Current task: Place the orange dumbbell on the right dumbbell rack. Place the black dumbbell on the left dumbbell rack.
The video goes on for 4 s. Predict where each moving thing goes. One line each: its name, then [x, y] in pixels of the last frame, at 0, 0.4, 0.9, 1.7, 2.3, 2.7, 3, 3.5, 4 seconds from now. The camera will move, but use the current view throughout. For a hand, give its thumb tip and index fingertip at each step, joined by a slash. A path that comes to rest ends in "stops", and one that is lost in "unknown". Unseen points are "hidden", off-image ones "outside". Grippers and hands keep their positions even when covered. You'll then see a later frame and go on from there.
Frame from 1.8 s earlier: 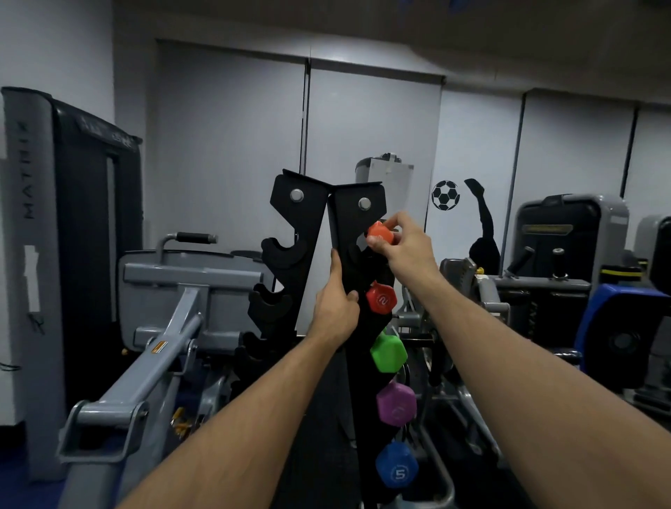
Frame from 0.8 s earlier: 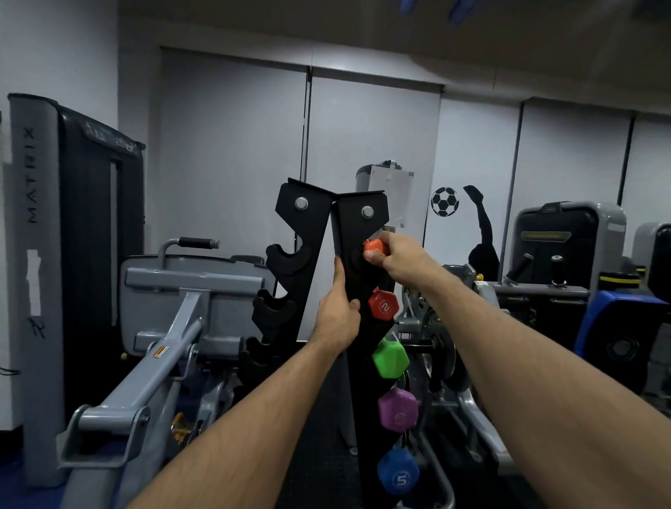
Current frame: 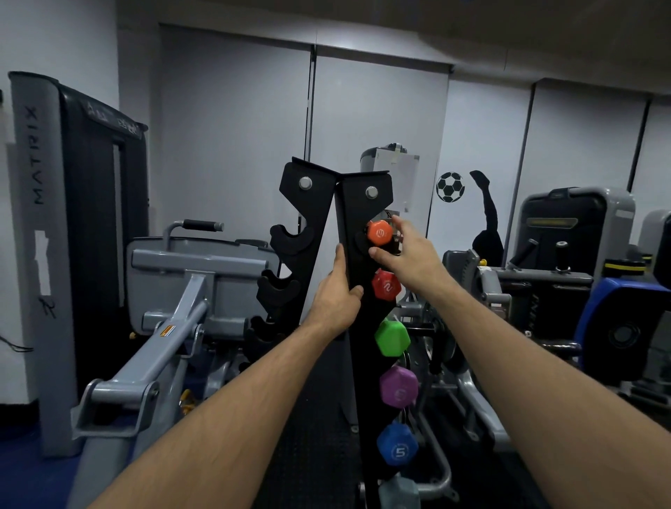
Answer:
left hand: [359, 287]/[337, 242] [344, 331]/[322, 297] outside/[268, 482] outside outside outside outside outside outside
right hand: [369, 251]/[393, 218] [355, 333]/[386, 281] outside/[349, 476] outside outside outside outside outside outside

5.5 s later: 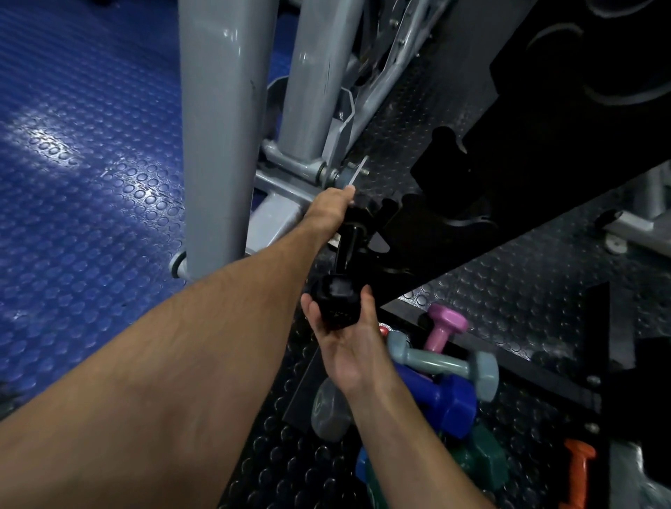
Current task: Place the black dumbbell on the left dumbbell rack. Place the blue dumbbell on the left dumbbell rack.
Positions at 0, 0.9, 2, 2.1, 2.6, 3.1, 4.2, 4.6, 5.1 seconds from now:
black dumbbell: [347, 260] [354, 263] [348, 295] stops
dark blue dumbbell: [419, 390] [419, 390] [419, 390] [419, 390] [416, 399] [419, 391] [422, 404] [397, 405] [334, 273]
left hand: [357, 186]/[359, 207] [340, 189]/[350, 199] [362, 199]/[379, 226] [356, 203]/[365, 231] [339, 329]/[334, 351] [395, 368]/[355, 343] [375, 369]/[354, 360] [347, 347]/[319, 345] [342, 207]/[299, 202]
right hand: [359, 283]/[327, 287] [360, 288]/[319, 290] [372, 306]/[315, 327] [374, 314]/[334, 334] [459, 405]/[474, 390] [428, 431]/[471, 397] [439, 459]/[471, 400] [446, 458]/[452, 392] [333, 350]/[368, 329]

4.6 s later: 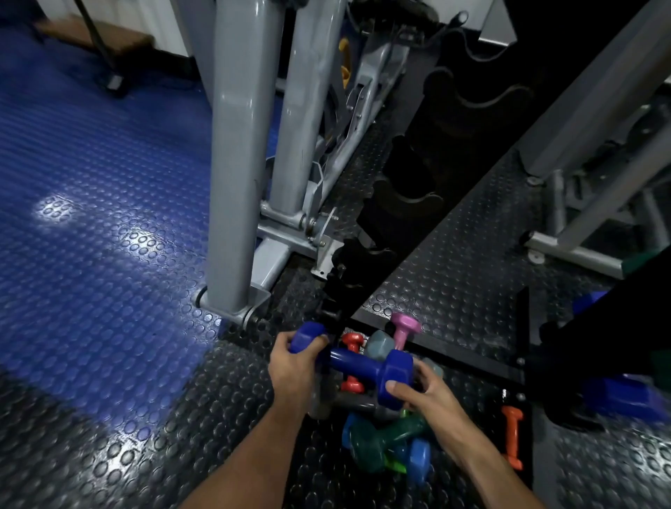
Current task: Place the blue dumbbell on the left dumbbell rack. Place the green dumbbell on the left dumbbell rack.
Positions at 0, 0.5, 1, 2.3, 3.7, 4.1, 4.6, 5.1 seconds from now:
dark blue dumbbell: [353, 363] [309, 286] [331, 255] [348, 262] [360, 271] stops
dark green dumbbell: [390, 433] [390, 433] [390, 433] [390, 433] [390, 433] [404, 431] [407, 427] [404, 409]
left hand: [325, 338]/[307, 340] [314, 248]/[288, 246] [320, 200]/[326, 215] [344, 207]/[358, 221] [326, 354]/[317, 355] [385, 410]/[356, 410] [394, 424]/[354, 428] [378, 406]/[354, 422]
right hand: [382, 388]/[393, 359] [311, 328]/[335, 322] [310, 293]/[341, 298] [328, 280]/[348, 301] [408, 397]/[429, 381] [415, 416]/[434, 388] [419, 397]/[425, 398] [428, 381]/[428, 380]

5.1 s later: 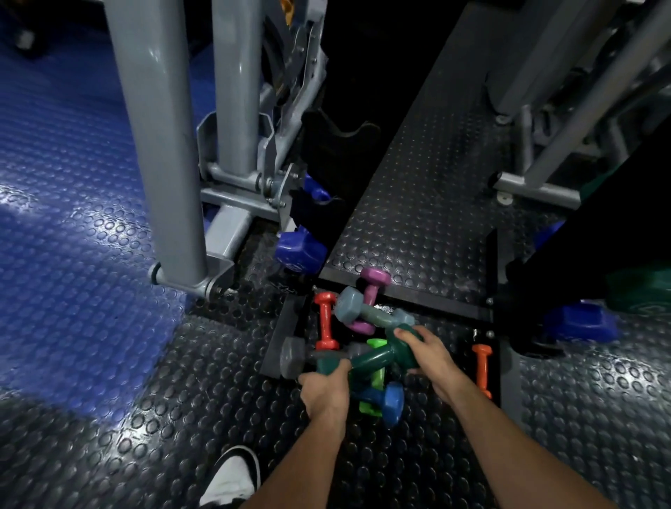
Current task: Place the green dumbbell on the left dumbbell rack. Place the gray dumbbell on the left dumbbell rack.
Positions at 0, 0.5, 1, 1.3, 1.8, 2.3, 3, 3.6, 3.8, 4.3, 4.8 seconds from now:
dark green dumbbell: [369, 359] [339, 316] [257, 224] [235, 174] [241, 151] [269, 130] [290, 133] [298, 159] [299, 162] [305, 188] [305, 188]
left hand: [347, 360]/[326, 377] [311, 296]/[293, 303] [257, 185]/[235, 199] [257, 141]/[240, 157] [271, 126]/[258, 127] [287, 110]/[282, 116] [287, 74]/[315, 103] [309, 92]/[326, 114] [309, 91]/[325, 113] [274, 135]/[296, 149] [289, 310]/[277, 319]
right hand: [395, 330]/[396, 329] [383, 302]/[379, 304] [316, 257]/[336, 256] [293, 232]/[305, 234] [245, 221]/[291, 220] [262, 198]/[310, 199] [275, 199]/[316, 200] [288, 196]/[320, 213] [289, 196]/[321, 213] [320, 257]/[352, 246] [359, 345]/[369, 337]

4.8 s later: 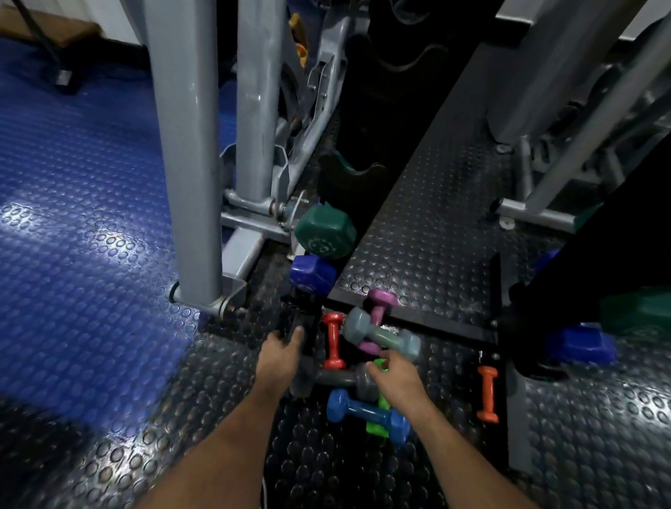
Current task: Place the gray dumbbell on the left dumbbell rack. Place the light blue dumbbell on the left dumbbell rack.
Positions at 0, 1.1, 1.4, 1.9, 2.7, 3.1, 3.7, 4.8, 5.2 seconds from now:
gray dumbbell: [334, 378] [344, 363] [347, 345] [308, 298] [306, 105] [323, 99] [341, 120] [351, 141] [348, 164]
left hand: [301, 329]/[288, 337] [331, 352]/[306, 355] [323, 336]/[297, 328] [277, 266]/[248, 270] [306, 34]/[300, 58] [287, 4]/[324, 46] [336, 7]/[345, 49] [333, 38]/[348, 67] [275, 170]/[282, 180]
right hand: [367, 364]/[376, 357] [367, 365]/[381, 367] [374, 349]/[386, 337] [339, 323]/[345, 308] [294, 172]/[332, 179] [310, 165]/[345, 165] [327, 167]/[356, 178] [356, 179]/[389, 185] [374, 260]/[401, 245]

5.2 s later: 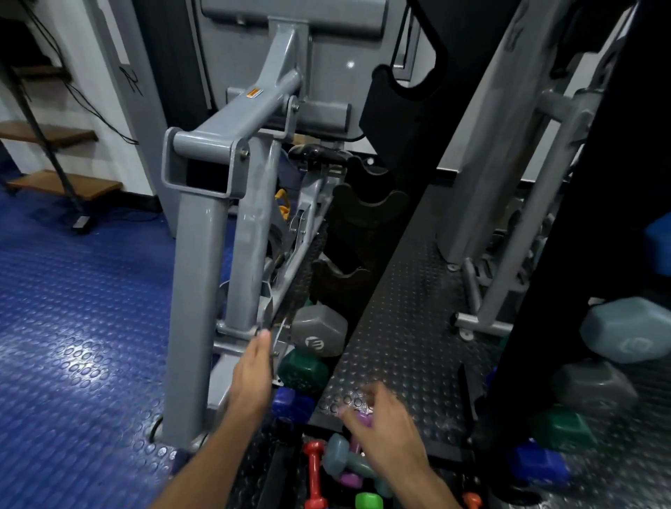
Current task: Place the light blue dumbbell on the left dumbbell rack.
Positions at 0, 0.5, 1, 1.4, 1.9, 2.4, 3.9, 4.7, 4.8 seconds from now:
light blue dumbbell: [358, 463] [358, 463] [358, 463] [367, 461] [369, 463] [369, 464] [304, 398] [300, 247] [305, 237]
left hand: [264, 329]/[269, 328] [287, 431]/[292, 432] [340, 464]/[336, 463] [357, 457]/[331, 439] [360, 459]/[336, 434] [357, 459]/[336, 448] [267, 366]/[255, 366] [291, 212]/[282, 208] [300, 204]/[293, 201]
right hand: [340, 400]/[362, 382] [372, 472]/[388, 456] [386, 506]/[399, 494] [388, 478]/[396, 477] [388, 479]/[390, 474] [389, 474]/[389, 472] [354, 404]/[358, 374] [299, 298]/[338, 278] [302, 285]/[341, 271]

